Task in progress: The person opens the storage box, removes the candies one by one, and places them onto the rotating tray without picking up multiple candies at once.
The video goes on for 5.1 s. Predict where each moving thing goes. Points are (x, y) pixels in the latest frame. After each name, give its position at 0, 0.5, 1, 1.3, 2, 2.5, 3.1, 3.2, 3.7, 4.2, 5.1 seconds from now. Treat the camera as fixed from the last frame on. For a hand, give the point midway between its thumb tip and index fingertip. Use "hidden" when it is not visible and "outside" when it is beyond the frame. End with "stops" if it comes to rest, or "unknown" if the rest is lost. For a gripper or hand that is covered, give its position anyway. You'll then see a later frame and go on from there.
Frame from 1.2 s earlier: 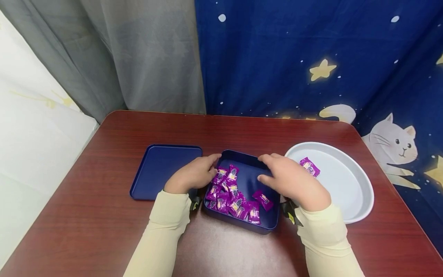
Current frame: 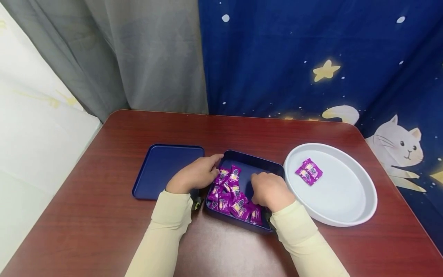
purple wrapped candy: hidden hidden (249, 186) (249, 182) (248, 174) (253, 172) (275, 165) (281, 164) (306, 162) (309, 167) (308, 169)
right hand: (251, 194) (246, 189) (246, 185) (244, 182) (244, 170) (248, 172) (272, 164) (278, 163) (302, 163) (305, 167) (304, 170)

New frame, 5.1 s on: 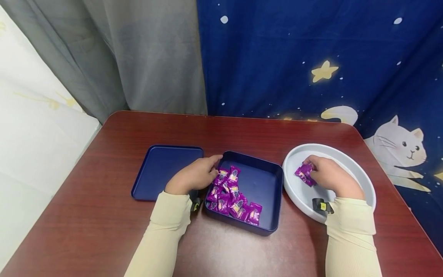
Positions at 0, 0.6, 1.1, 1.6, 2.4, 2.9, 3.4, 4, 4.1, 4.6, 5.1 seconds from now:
purple wrapped candy: (307, 169) (316, 184) stops
purple wrapped candy: (237, 205) (237, 205) (237, 205) (237, 205) (237, 205) (237, 205) (235, 202) (235, 199) (235, 197) (236, 189) (236, 186)
right hand: (303, 170) (305, 169) (297, 165) (271, 165) (231, 186) (229, 197) (230, 203) (230, 197) (230, 194) (230, 187) (231, 184)

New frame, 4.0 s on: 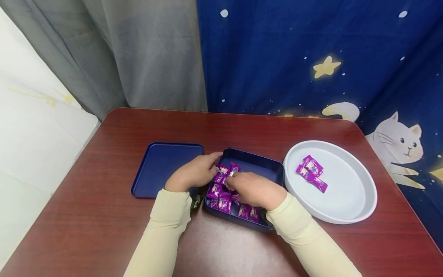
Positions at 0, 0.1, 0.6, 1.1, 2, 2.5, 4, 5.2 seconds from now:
purple wrapped candy: (236, 197) (236, 195) (236, 188) (237, 184) (242, 175) (258, 164) (306, 163) (308, 164)
right hand: (231, 195) (231, 192) (231, 185) (231, 182) (237, 174) (253, 163) (303, 164) (302, 155)

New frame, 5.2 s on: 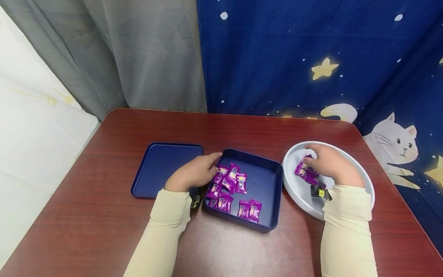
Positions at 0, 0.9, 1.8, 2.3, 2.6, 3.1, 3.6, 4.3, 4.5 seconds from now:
purple wrapped candy: (241, 183) (241, 183) (241, 183) (240, 188) (241, 192) (242, 194) (243, 184) (244, 180) (244, 179)
right hand: (300, 155) (269, 157) (234, 176) (230, 186) (232, 187) (233, 190) (238, 188) (240, 182) (239, 180)

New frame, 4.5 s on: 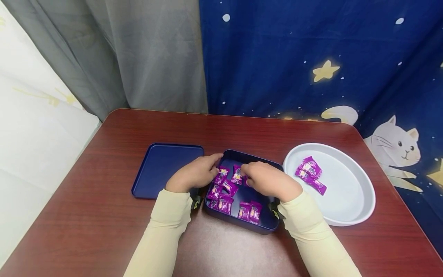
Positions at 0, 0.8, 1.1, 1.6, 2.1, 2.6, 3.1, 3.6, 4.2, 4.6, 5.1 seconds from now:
purple wrapped candy: (245, 180) (248, 178) (257, 174) (277, 164) (296, 160) (310, 158) (312, 159) stops
right hand: (240, 181) (244, 177) (253, 172) (274, 163) (294, 158) (306, 158) (309, 157) (308, 160) (307, 159) (303, 156) (287, 153)

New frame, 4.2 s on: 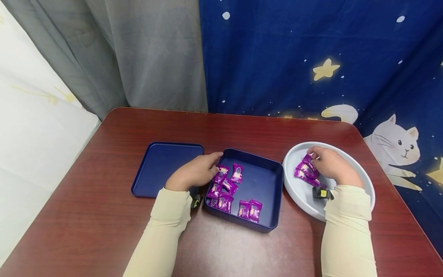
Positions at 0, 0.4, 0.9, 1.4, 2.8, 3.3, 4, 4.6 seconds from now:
purple wrapped candy: (237, 173) (237, 173) (237, 173) (237, 173) (235, 178) (241, 186) (241, 184) (240, 180)
right hand: (307, 158) (303, 155) (287, 151) (259, 159) (231, 178) (235, 183) stops

